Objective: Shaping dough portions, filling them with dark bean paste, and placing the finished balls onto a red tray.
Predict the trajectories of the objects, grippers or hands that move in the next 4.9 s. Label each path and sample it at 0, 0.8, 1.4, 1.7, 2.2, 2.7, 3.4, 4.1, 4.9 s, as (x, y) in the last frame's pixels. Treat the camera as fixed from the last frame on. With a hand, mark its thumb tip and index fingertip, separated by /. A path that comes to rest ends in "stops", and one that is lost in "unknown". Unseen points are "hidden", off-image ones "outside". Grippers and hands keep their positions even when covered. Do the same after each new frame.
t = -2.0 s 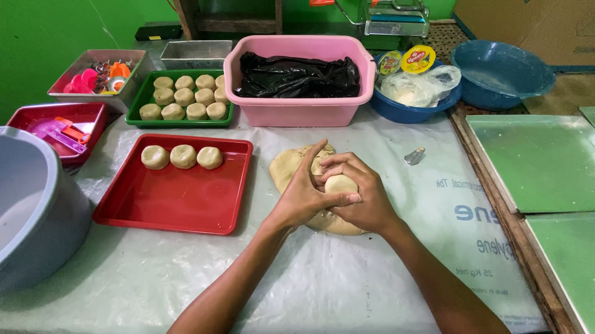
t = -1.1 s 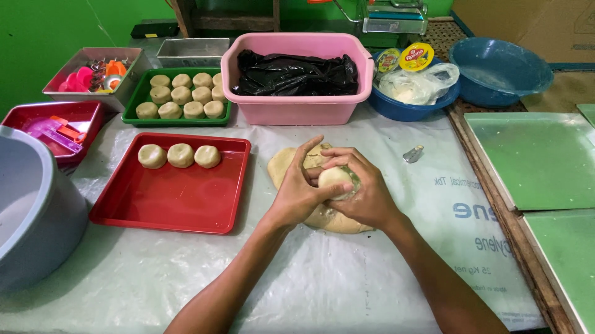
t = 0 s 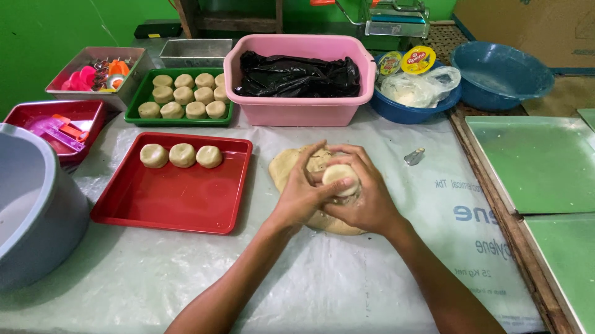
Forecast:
round dough ball: (340, 179) (343, 190) (340, 192) (348, 189) (348, 184) (342, 166) (202, 164) (216, 162) (239, 158)
left hand: (348, 184)/(320, 143) (350, 203)/(323, 139) (341, 182)/(321, 141) (355, 199)/(327, 142) (353, 197)/(324, 147) (347, 180)/(306, 138) (334, 197)/(324, 201) (333, 205)/(310, 170) (330, 179)/(330, 159)
right hand: (321, 198)/(327, 162) (316, 203)/(320, 178) (319, 207)/(321, 174) (325, 205)/(334, 171) (324, 201)/(328, 173) (345, 180)/(343, 153) (211, 181)/(200, 153) (218, 172)/(217, 150) (373, 182)/(374, 176)

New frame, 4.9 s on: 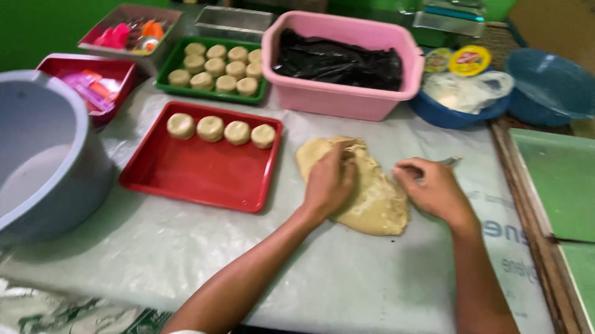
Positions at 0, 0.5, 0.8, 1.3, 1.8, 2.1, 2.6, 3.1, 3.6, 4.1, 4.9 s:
lump of dough: hidden hidden hidden (382, 174) (408, 167) (440, 169) (370, 167) (356, 175) (331, 158) (344, 174) (340, 159)
left hand: (353, 167)/(354, 146) (370, 180)/(377, 154) (380, 170)/(376, 150) (397, 184)/(382, 152) (388, 171)/(377, 150) (387, 171)/(377, 154) (353, 145)/(362, 139) (359, 146)/(376, 147) (333, 125)/(343, 135) (350, 143)/(362, 146) (352, 154)/(346, 142)
right hand: (396, 173)/(397, 167) (372, 181)/(390, 179) (372, 176)/(398, 177) (383, 182)/(387, 179) (391, 156)/(406, 178) (458, 133)/(439, 161) (386, 151)/(378, 152) (364, 153)/(379, 127) (377, 168)/(377, 163) (369, 184)/(381, 170) (372, 178)/(371, 170)

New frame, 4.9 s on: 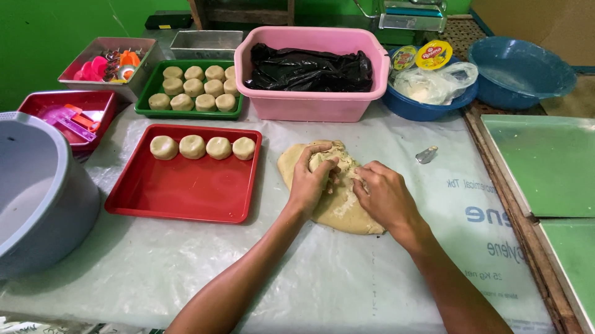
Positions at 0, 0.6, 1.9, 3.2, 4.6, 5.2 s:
lump of dough: (323, 165) (327, 175) (322, 176) (383, 170) (372, 186) (377, 180)
left hand: (333, 160)/(328, 148) (325, 147)/(330, 149) (325, 147)/(332, 147) (308, 143)/(325, 141) (321, 153)/(330, 151) (322, 152)/(334, 151)
right hand: (356, 182)/(354, 174) (349, 171)/(343, 162) (364, 160)/(362, 161) (358, 160)/(361, 160) (367, 162)/(354, 154) (389, 151)/(371, 170)

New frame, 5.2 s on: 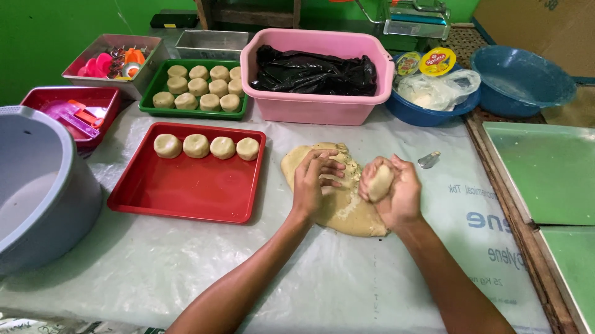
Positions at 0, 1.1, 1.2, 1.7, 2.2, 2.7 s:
lump of dough: (379, 182) (378, 187) (381, 188) (377, 175) (394, 183) (381, 191)
right hand: (392, 153)/(373, 172) (374, 158)/(363, 176) (378, 155)/(373, 188) (393, 155)/(367, 161) (408, 149)/(379, 170) (376, 156)/(370, 179)

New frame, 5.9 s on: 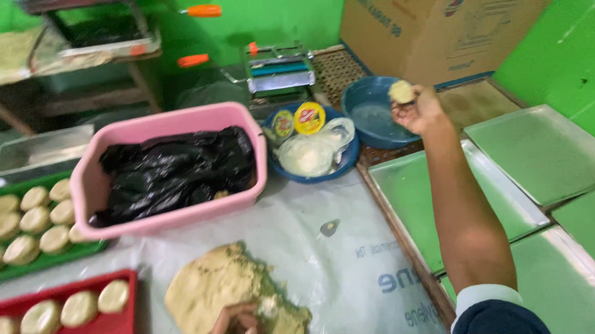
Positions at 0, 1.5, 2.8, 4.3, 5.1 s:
lump of dough: (402, 92) (360, 217) (360, 223) (364, 227) (357, 205)
left hand: (256, 324)/(253, 309) (297, 193)/(305, 190) (315, 200)/(320, 195) (314, 194)/(323, 191) (305, 192)/(316, 179)
right hand: (415, 87)/(397, 91) (373, 184)/(347, 210) (352, 189)/(342, 195) (361, 195)/(352, 212) (369, 201)/(350, 183)

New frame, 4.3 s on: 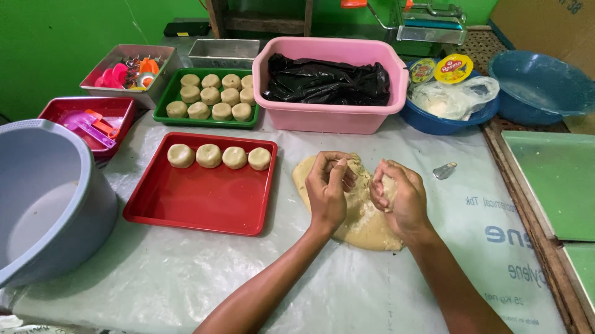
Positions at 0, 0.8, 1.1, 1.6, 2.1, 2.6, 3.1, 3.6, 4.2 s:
lump of dough: (388, 189) (381, 170) (387, 173) (388, 185) (397, 183) (397, 187) (339, 172) (341, 167) (340, 173)
left hand: (342, 160)/(349, 159) (334, 158)/(341, 149) (334, 163)/(337, 152) (343, 165)/(343, 154) (345, 167)/(343, 154) (346, 168)/(341, 150) (332, 149)/(336, 138) (365, 176)/(347, 135) (336, 143)/(345, 153)
right hand: (384, 160)/(376, 177) (392, 164)/(373, 150) (394, 161)/(377, 147) (386, 167)/(377, 143) (405, 145)/(391, 176) (419, 144)/(408, 184) (344, 183)/(342, 155) (345, 190)/(368, 139) (365, 172)/(366, 157)

